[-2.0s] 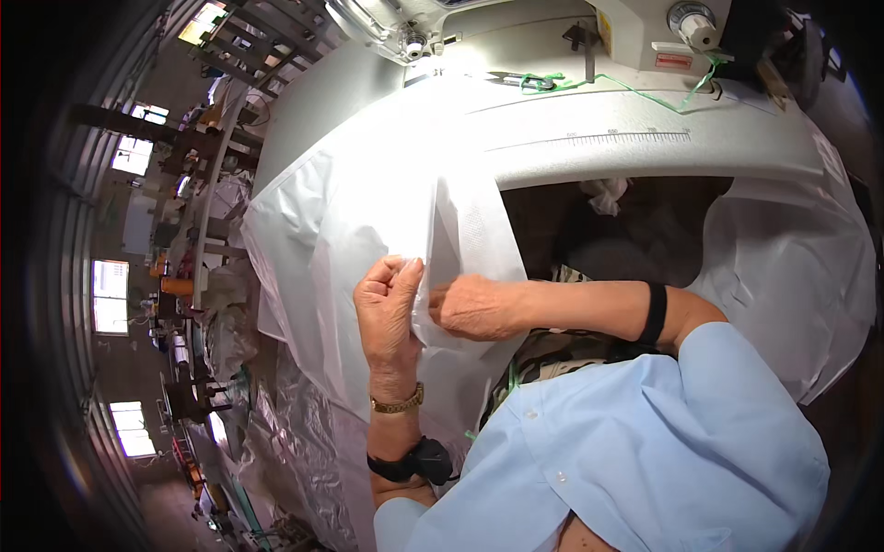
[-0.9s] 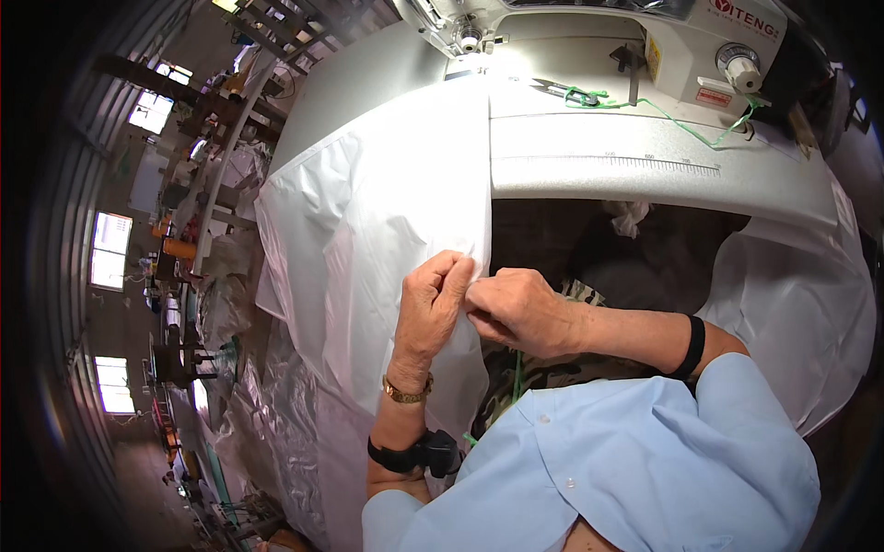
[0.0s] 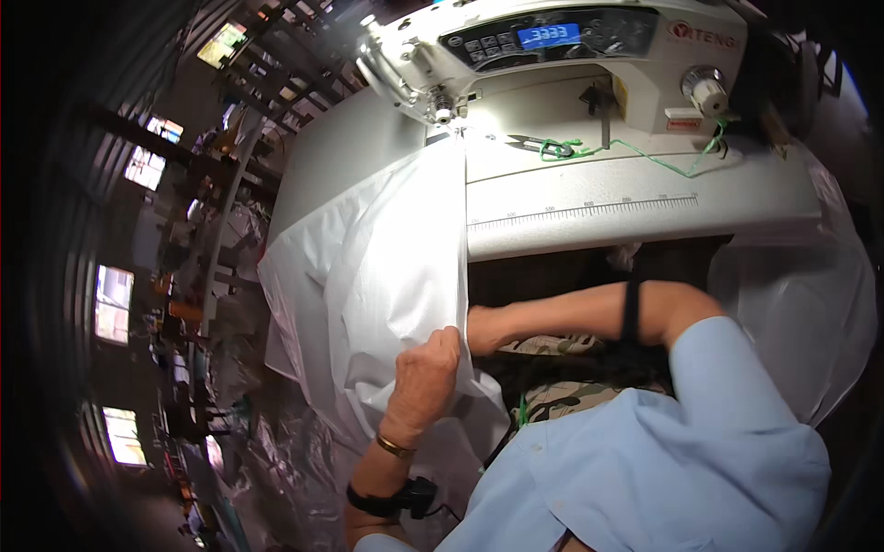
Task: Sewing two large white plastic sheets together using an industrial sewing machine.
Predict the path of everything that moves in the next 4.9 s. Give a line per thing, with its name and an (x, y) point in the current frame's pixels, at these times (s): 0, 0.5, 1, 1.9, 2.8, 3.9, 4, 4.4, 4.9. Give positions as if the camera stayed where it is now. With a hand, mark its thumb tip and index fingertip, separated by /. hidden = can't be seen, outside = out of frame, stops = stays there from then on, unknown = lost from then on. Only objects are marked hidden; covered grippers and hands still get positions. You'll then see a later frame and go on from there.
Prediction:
large white plastic sheets: (373, 276) (374, 309) (381, 312) (377, 308) (374, 310) (380, 301) (380, 301) (377, 300) (374, 285)
left hand: (446, 348)/(449, 346) (478, 344)/(472, 345) (477, 340)/(469, 325) (469, 326)/(466, 276) (469, 290)/(461, 285) (504, 292)/(501, 274) (503, 293)/(501, 275) (500, 292)/(495, 280) (489, 297)/(487, 277)
right hand: (454, 355)/(453, 345) (476, 193)/(465, 195) (476, 227)/(473, 224) (457, 187)/(461, 185) (476, 167)/(466, 168) (472, 169)/(472, 149) (473, 175)/(473, 153) (471, 186)/(471, 163) (466, 185)/(470, 165)

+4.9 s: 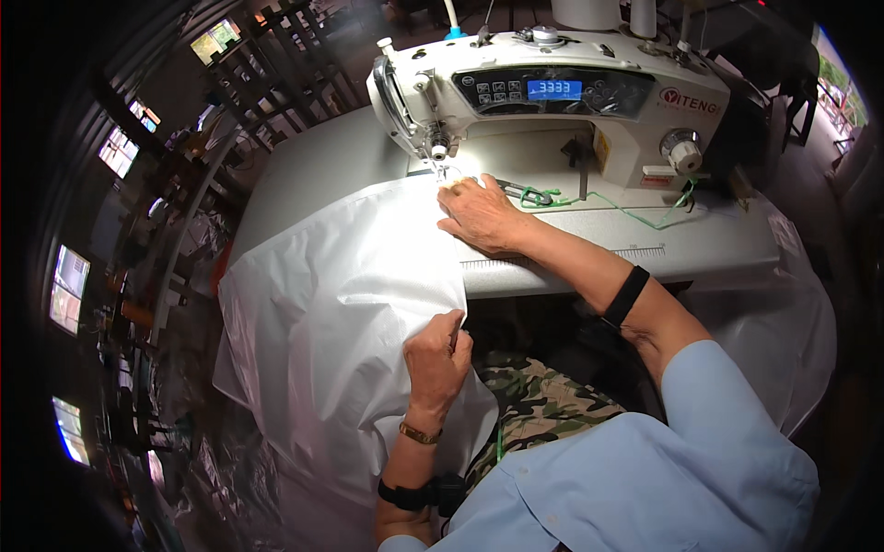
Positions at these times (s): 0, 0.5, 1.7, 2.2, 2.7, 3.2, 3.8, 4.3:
large white plastic sheets: (345, 315) (344, 307) (328, 297) (349, 341) (359, 319) (364, 329) (378, 359) (378, 359)
left hand: (461, 335)/(459, 315) (458, 326)/(457, 308) (445, 208)/(437, 202) outside/(535, 534) outside outside unknown
right hand: (444, 223)/(448, 204) (439, 220)/(446, 202) (456, 212)/(448, 200) (470, 185)/(458, 171) (467, 184)/(464, 174) (465, 217)/(444, 204) (659, 534)/(642, 537) unknown

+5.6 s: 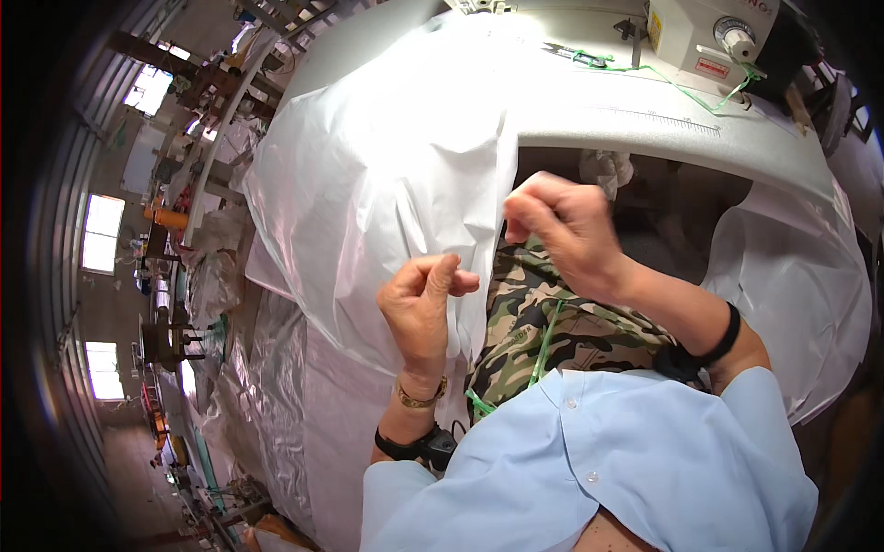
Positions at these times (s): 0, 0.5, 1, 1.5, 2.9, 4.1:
large white plastic sheets: (384, 182) (378, 174) (382, 180) (385, 174) (423, 165) (439, 166)
left hand: (452, 256)/(459, 249) (417, 217)/(396, 181) (384, 221)/(377, 183) (372, 175)/(359, 147) (380, 232)/(380, 212) (472, 257)/(471, 257)
right hand: (512, 213)/(512, 223) (496, 283)/(491, 280) (550, 256)/(529, 230) (527, 299)/(525, 293) (419, 275)/(417, 258) (472, 318)/(499, 309)

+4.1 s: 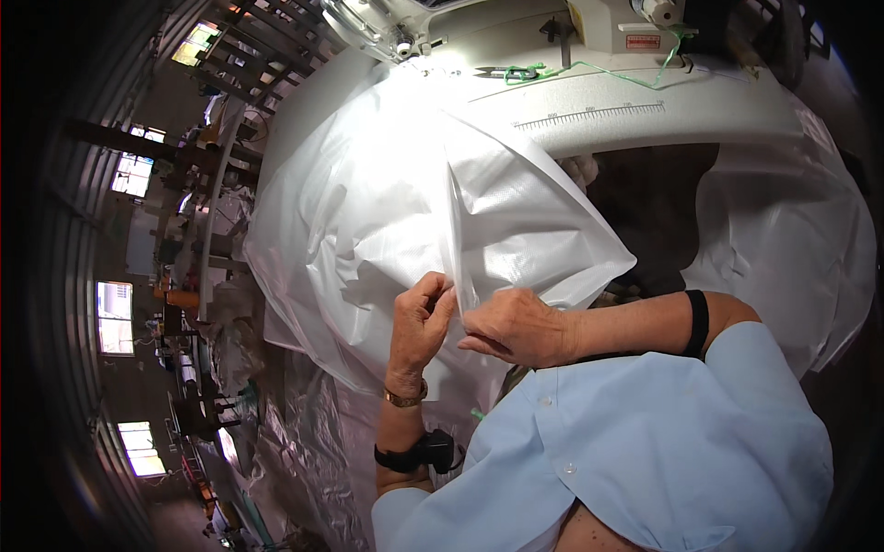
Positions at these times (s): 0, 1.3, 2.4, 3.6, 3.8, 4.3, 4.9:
large white plastic sheets: (401, 218) (356, 259) (326, 206) (346, 258) (345, 253) (348, 242) (346, 220)
left hand: (454, 290)/(454, 290) (468, 268)/(470, 274) (359, 233)/(354, 240) (445, 282)/(426, 269) (429, 274)/(422, 270) (428, 283)/(424, 270) (464, 266)/(457, 269)
right hand: (463, 346)/(488, 332) (486, 322)/(496, 311) (353, 322)/(334, 311) (446, 191)/(439, 184) (443, 188)/(441, 177) (432, 153)/(436, 139) (434, 133)/(431, 111)

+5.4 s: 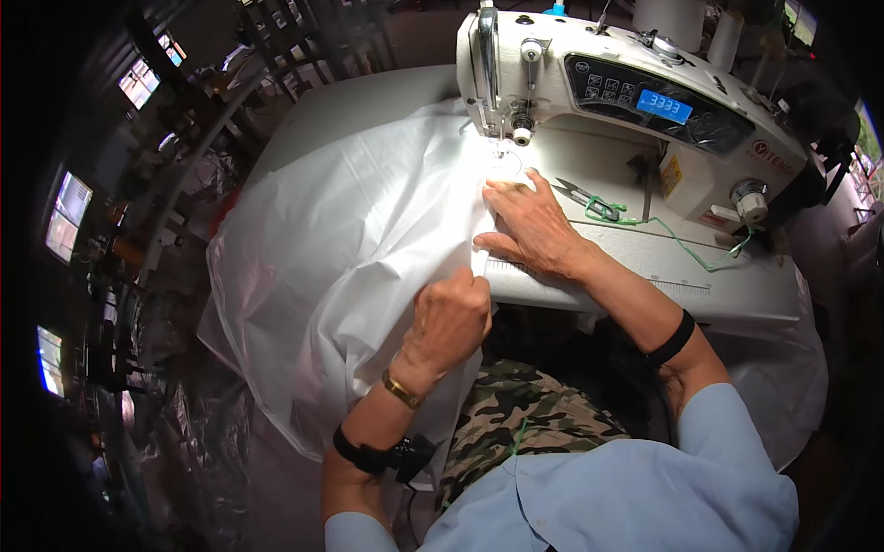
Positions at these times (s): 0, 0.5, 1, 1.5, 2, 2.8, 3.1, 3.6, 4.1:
large white plastic sheets: (352, 255) (348, 257) (351, 284) (363, 285) (428, 335) (373, 342) (362, 301) (363, 304) (393, 324)
left hand: (482, 296)/(471, 304) (490, 219)/(477, 222) (378, 277)/(379, 252) (379, 269)/(377, 244) (355, 344)/(367, 314) (344, 394)/(342, 363) (345, 414)/(341, 380) (549, 484)/(568, 442) (490, 422)/(490, 410)
right hand: (479, 239)/(491, 199) (502, 204)/(493, 186) (500, 241)/(498, 220) (441, 387)/(452, 392) (552, 432)/(557, 444) (533, 475)/(516, 484) (460, 431)/(469, 438) (488, 391)/(485, 386) (553, 380)/(552, 389)

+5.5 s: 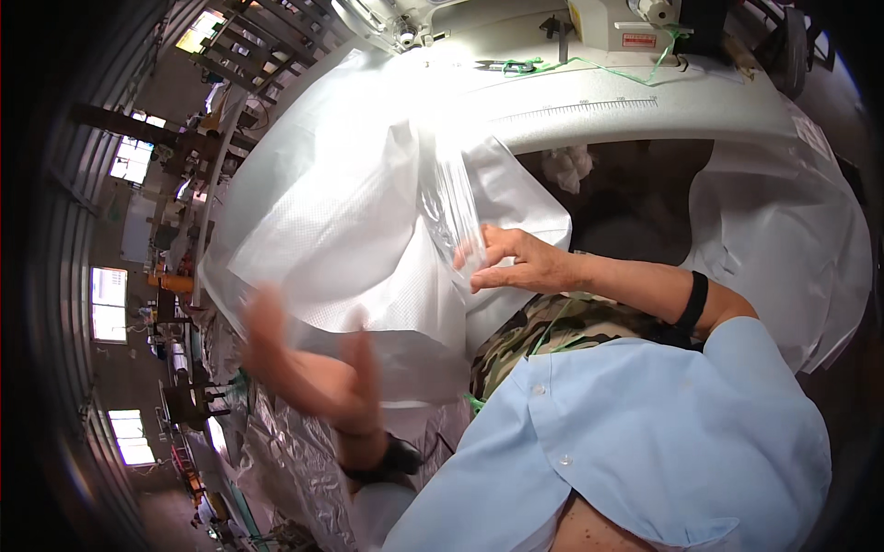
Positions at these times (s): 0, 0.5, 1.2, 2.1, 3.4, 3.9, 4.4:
large white plastic sheets: (356, 221) (355, 229) (368, 242) (377, 240) (383, 258) (383, 255) (393, 248)
left hand: (359, 297)/(322, 290) (326, 313)/(289, 307) (328, 360)/(328, 350) (430, 331)/(432, 334) (475, 309)/(475, 306) (492, 318)/(496, 319) (471, 315)/(474, 316)
right hand: (478, 289)/(475, 291) (435, 257)/(450, 287) (503, 326)/(490, 329) (496, 343)/(496, 347) (509, 368)/(530, 362) (507, 380)/(518, 362) (514, 354)/(529, 334)

